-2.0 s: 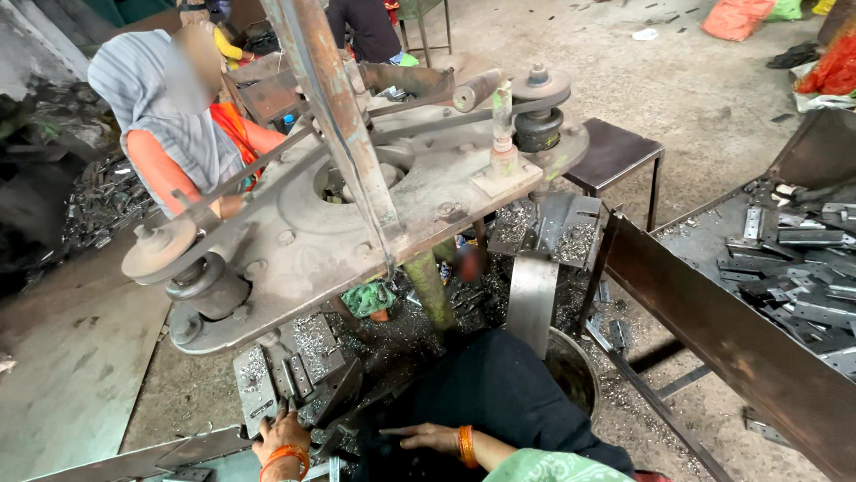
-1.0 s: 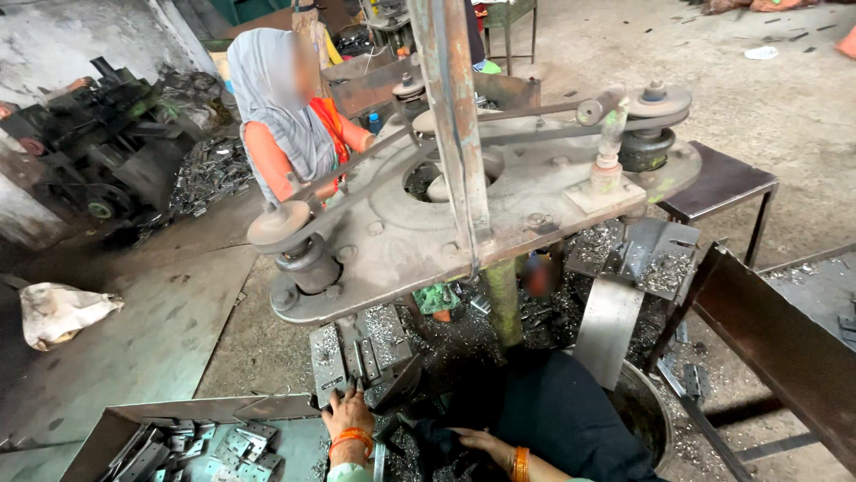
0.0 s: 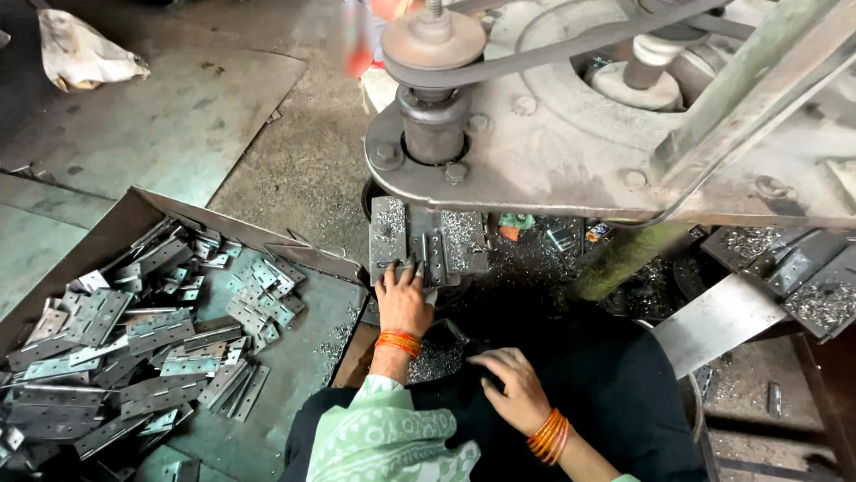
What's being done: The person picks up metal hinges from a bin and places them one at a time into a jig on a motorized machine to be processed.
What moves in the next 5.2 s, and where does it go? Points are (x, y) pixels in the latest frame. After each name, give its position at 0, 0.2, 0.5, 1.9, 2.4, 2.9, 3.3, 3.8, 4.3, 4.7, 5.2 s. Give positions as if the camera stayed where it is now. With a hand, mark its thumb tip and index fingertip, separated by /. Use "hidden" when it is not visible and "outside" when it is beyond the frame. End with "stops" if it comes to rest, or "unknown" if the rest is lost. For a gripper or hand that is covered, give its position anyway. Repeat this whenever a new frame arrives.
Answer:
steel butt hinge: (425, 256) (423, 254) (425, 262) (463, 271) (489, 247) (497, 223) hidden hidden hidden hidden hidden
left hand: (424, 302)/(417, 269) (419, 298)/(415, 273) (419, 299)/(418, 285) (400, 284)/(393, 269) (396, 285)/(391, 273) stops
right hand: (485, 382)/(473, 360) (480, 381)/(467, 359) (478, 376)/(466, 356) (472, 286)/(479, 273) (501, 258)/(509, 245) (497, 226)/(510, 220) (484, 218)/(495, 214) (476, 211)/(479, 195) (478, 220)/(479, 203) (499, 219)/(508, 205) (493, 208)/(495, 201)

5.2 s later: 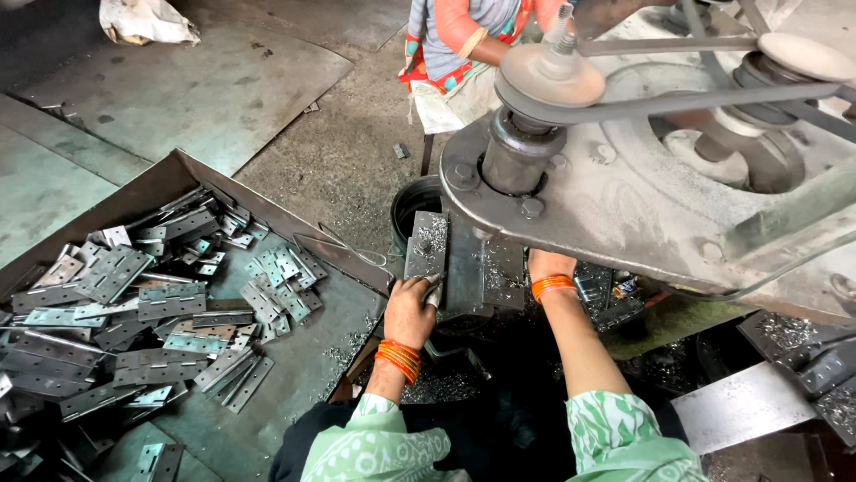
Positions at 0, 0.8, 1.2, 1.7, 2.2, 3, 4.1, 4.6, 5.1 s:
right hand: (539, 236)/(541, 229) (528, 231)/(535, 226) (538, 258)/(545, 237) (537, 245)/(545, 233) (555, 223)/(555, 224) (552, 290)/(554, 278) (547, 289)/(552, 282) (554, 284)/(559, 284) (550, 286)/(555, 277)

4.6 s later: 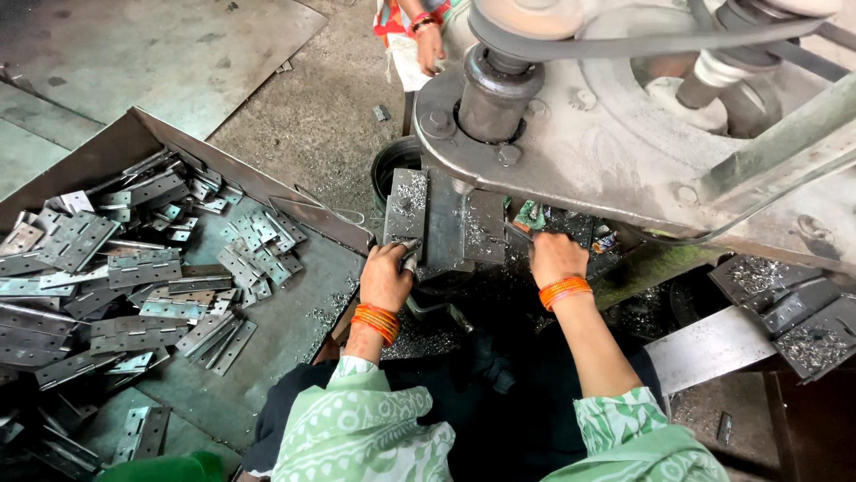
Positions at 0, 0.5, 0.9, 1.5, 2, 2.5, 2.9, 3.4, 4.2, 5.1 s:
steel butt hinge: (519, 234) (512, 234) (508, 221) (488, 230) (479, 251) (486, 250) (541, 258) (445, 244) (429, 245) (423, 233)
left hand: (409, 262)/(411, 246) (405, 269)/(411, 246) (407, 266)/(409, 249) (409, 267)/(410, 252) (407, 267)/(412, 247) (406, 267)/(413, 246) (408, 268)/(414, 249) (404, 252)/(399, 237) (422, 282)/(420, 267) (421, 266)/(417, 262)
right hand: (533, 248)/(538, 248) (529, 251)/(534, 242) (520, 234)/(521, 216) (510, 236)/(499, 217) (493, 268)/(499, 260) (500, 269)/(507, 261) (555, 271)/(563, 263) (448, 279)/(435, 254) (465, 380)/(473, 329) (452, 361)/(461, 320)

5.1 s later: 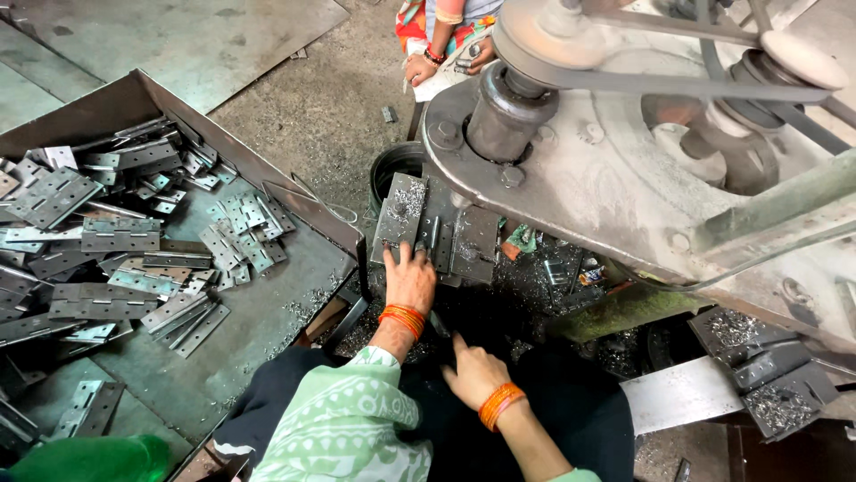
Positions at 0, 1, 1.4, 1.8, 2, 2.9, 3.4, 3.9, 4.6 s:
steel butt hinge: (435, 240) (442, 227) (440, 217) (436, 207) stops
steel butt hinge: (174, 313) (174, 313) (174, 313) (174, 313) (174, 313) (171, 320) (223, 322) (264, 336) (412, 245)
steel butt hinge: (197, 327) (197, 327) (197, 327) (197, 327) (197, 327) (197, 327) (246, 324) (282, 344) (255, 348)
bent metal lever handle: (440, 325) (439, 349) (435, 349) (433, 327) (434, 349) (418, 322) (422, 319) (426, 321) (434, 317)
left hand: (427, 273)/(423, 268) (431, 261)/(431, 248) (427, 248)/(427, 239) (433, 248)/(428, 240) (438, 248)/(431, 237) (237, 302)/(231, 288) (238, 343)/(225, 321) (241, 349)/(230, 329) (395, 245)/(399, 224)
right hand: (445, 372)/(459, 332) (441, 398)/(455, 356) (443, 397)/(454, 355) (444, 382)/(456, 341) (439, 401)/(452, 355) (447, 355)/(449, 329) (450, 349)/(451, 329) (451, 353)/(450, 334) (444, 351)/(446, 331)

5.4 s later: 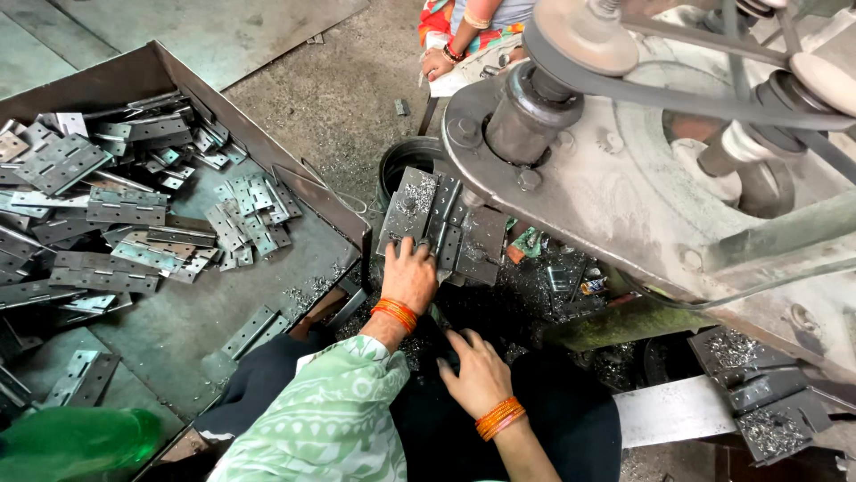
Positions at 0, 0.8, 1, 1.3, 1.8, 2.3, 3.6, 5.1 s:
steel butt hinge: (443, 238) (437, 227) (440, 229) (438, 222) (437, 217) (435, 214) (433, 206) (449, 200)
bent metal lever handle: (439, 317) (435, 336) (435, 350) (435, 329) (431, 329) (428, 343) (422, 326) (436, 312)
left hand: (430, 268)/(428, 259) (434, 268)/(430, 263) (436, 269)/(433, 260) (431, 256)/(431, 250) (429, 249)/(429, 243) (430, 250)/(430, 238) (436, 238)/(430, 228) (439, 239)/(437, 223)
right hand: (440, 362)/(450, 331) (441, 389)/(457, 345) (434, 402)/(451, 360) (444, 380)/(458, 338) (441, 386)/(455, 343) (435, 397)/(449, 348) (437, 378)/(448, 334) (442, 365)/(457, 322)

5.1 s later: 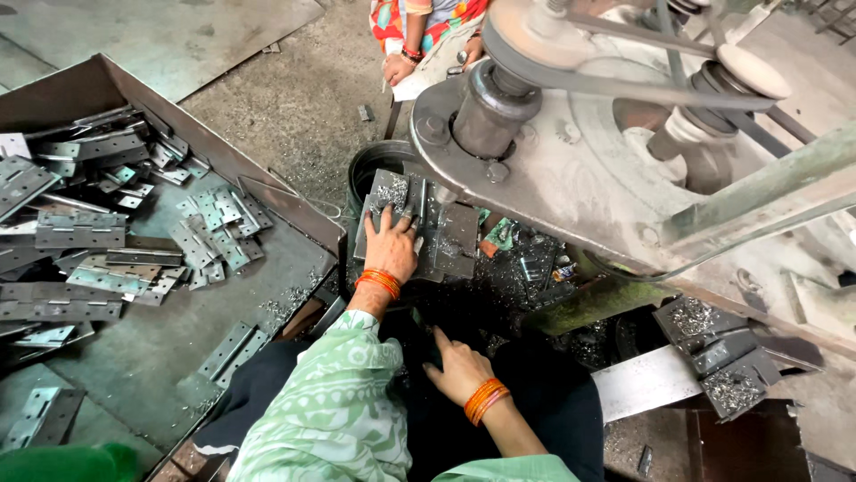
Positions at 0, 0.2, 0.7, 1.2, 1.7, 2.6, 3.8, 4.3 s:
steel butt hinge: (423, 205) (426, 207) (420, 252) (424, 260) (451, 271) (409, 251) (402, 233) (402, 230)
bent metal lever handle: (417, 316) (418, 313) (425, 322) (425, 326) (426, 336) (408, 334) (403, 335) (402, 346)
left hand: (414, 244)/(412, 228) (412, 238)/(413, 223) (402, 302)/(406, 274) (406, 293)/(409, 280) (425, 274)/(425, 264) (402, 283)/(398, 275) (395, 263)/(394, 252) (394, 255)/(393, 249)
right hand: (427, 368)/(439, 324) (428, 368)/(441, 322) (430, 366)/(442, 322) (426, 370)/(440, 327) (464, 290)/(474, 259) (419, 373)/(435, 332) (417, 389)/(430, 344) (415, 403)/(427, 352)

